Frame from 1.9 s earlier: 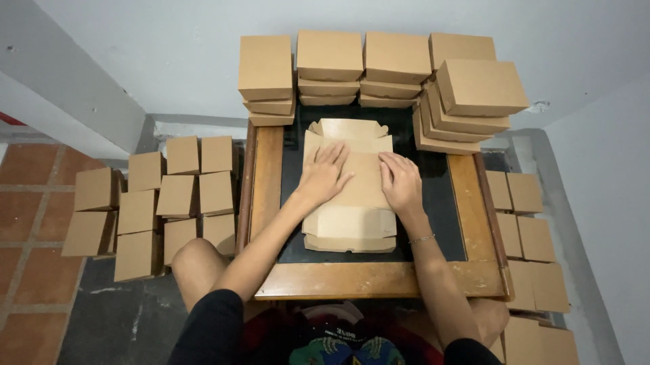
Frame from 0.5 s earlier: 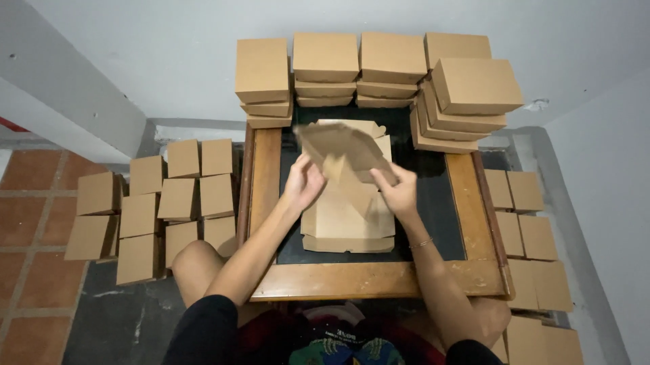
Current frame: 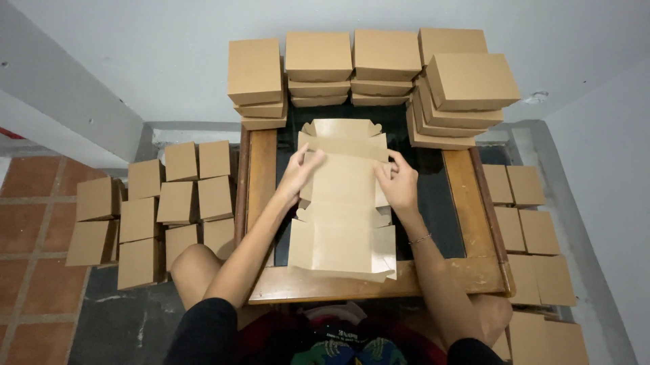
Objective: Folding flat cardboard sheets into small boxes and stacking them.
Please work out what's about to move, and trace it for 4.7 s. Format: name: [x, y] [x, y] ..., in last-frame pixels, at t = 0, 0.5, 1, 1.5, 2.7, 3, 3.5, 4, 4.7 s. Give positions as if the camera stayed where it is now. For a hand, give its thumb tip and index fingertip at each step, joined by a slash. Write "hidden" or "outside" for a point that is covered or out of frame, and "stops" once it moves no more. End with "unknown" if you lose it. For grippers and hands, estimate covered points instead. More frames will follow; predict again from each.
left hand: [320, 153]/[305, 145] [314, 165]/[328, 161] [339, 187]/[338, 180] [337, 180]/[330, 172] [337, 178]/[335, 179] [341, 185]/[341, 178] [345, 181]/[343, 179] [344, 183]/[342, 180] [341, 185]/[343, 172]
right hand: [376, 167]/[384, 152] [375, 165]/[372, 157] [362, 183]/[356, 172] [361, 179]/[365, 173] [353, 183]/[352, 178] stops

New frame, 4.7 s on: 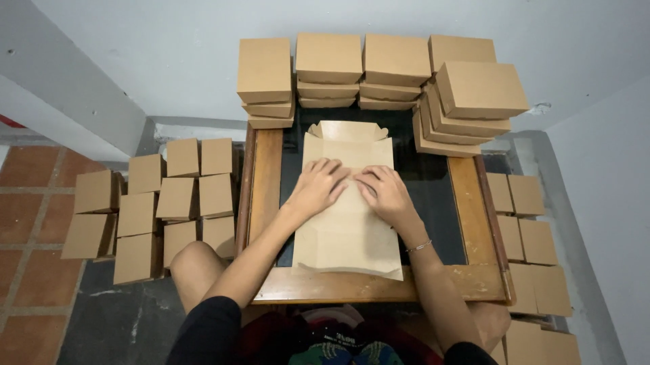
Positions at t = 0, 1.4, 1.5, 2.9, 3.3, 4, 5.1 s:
flat die-cut cardboard sheet: [347, 217] [400, 199] [399, 200] [396, 200] [395, 201] [394, 201] [372, 192]
left hand: [346, 186]/[348, 174] [334, 196]/[345, 173] [330, 197]/[340, 187] [330, 200]/[329, 192] [330, 199]/[329, 191] [330, 196]/[329, 190] [343, 205]/[322, 207]
right hand: [358, 187]/[357, 181] [355, 203]/[353, 189] [340, 216]/[339, 199] [336, 219]/[334, 215] [332, 222]/[333, 215] [326, 229]/[325, 210] [336, 220]/[330, 220]

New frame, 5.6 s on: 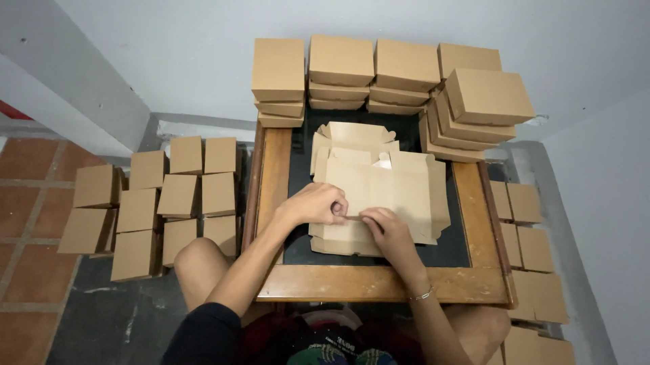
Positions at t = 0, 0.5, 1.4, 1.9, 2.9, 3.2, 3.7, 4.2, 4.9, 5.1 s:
flat die-cut cardboard sheet: [385, 191] [387, 189] [387, 189] [386, 191] [384, 191] [384, 192] [362, 192] stops
left hand: [345, 226]/[336, 219] [348, 213]/[345, 213] [340, 208]/[342, 197] [340, 204]/[344, 196] [346, 213]/[348, 193] [375, 222]/[364, 195] [350, 224]/[346, 221] [357, 224]/[352, 222] [356, 220]/[359, 214] [355, 220]/[351, 220]
right hand: [362, 218]/[358, 215] [371, 220]/[363, 213] [359, 237]/[359, 227] [329, 237]/[330, 220] [372, 230]/[371, 223] [369, 236]/[369, 213] [361, 239]/[358, 225] [363, 221]/[363, 219] [366, 224]/[365, 220] [368, 228]/[364, 221]

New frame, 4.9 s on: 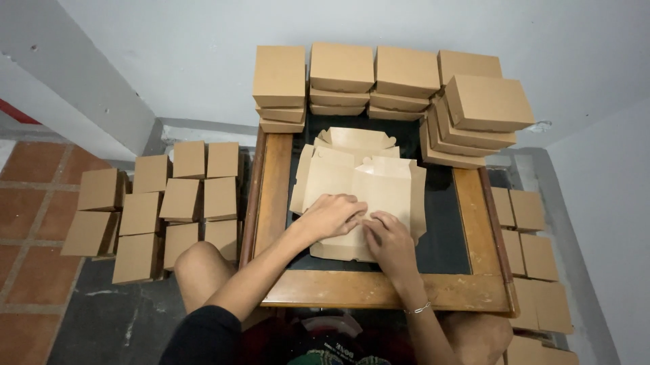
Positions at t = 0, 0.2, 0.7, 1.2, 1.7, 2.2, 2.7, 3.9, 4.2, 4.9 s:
flat die-cut cardboard sheet: [360, 194] [360, 192] [360, 191] [359, 191] [359, 192] [359, 192] [359, 190] [335, 183] [338, 182] [333, 178]
left hand: [355, 224]/[358, 218] [354, 224]/[350, 224] [354, 226]/[345, 225] [350, 235]/[353, 226] [355, 232]/[357, 225] [354, 224]/[358, 224] [364, 224]/[364, 219] [353, 229]/[359, 222] [355, 215]/[352, 222] [354, 213]/[358, 209]
right hand: [365, 228]/[364, 223] [367, 232]/[363, 225] [358, 234]/[359, 229] [358, 237]/[359, 229] [357, 240]/[356, 231] [356, 239]/[353, 226] [361, 235]/[365, 222] [365, 229]/[366, 222] [379, 222]/[377, 213] [364, 229]/[367, 219]

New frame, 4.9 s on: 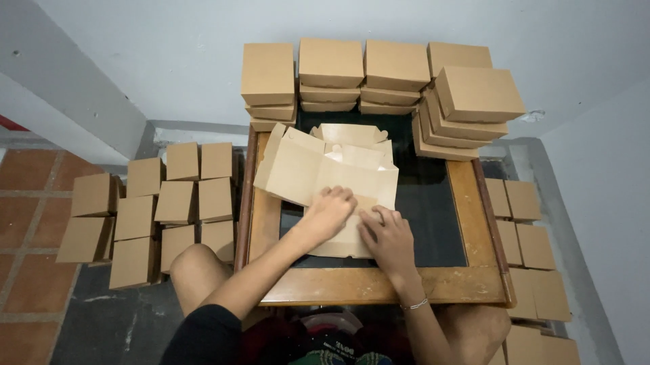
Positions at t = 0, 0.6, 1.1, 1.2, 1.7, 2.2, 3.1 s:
flat die-cut cardboard sheet: [326, 175] [325, 175] [325, 175] [326, 176] [325, 175] [325, 175] [313, 163]
left hand: [348, 209]/[352, 206] [352, 224]/[350, 216] [347, 222]/[343, 218] [341, 216]/[336, 214] [347, 222]/[343, 218] [357, 228]/[361, 218] [339, 195]/[348, 193]
right hand: [359, 226]/[361, 215] [353, 228]/[358, 219] [358, 225]/[361, 220] [366, 221]/[370, 221] [356, 229]/[358, 218] [377, 218]/[375, 215] [362, 224]/[360, 216]

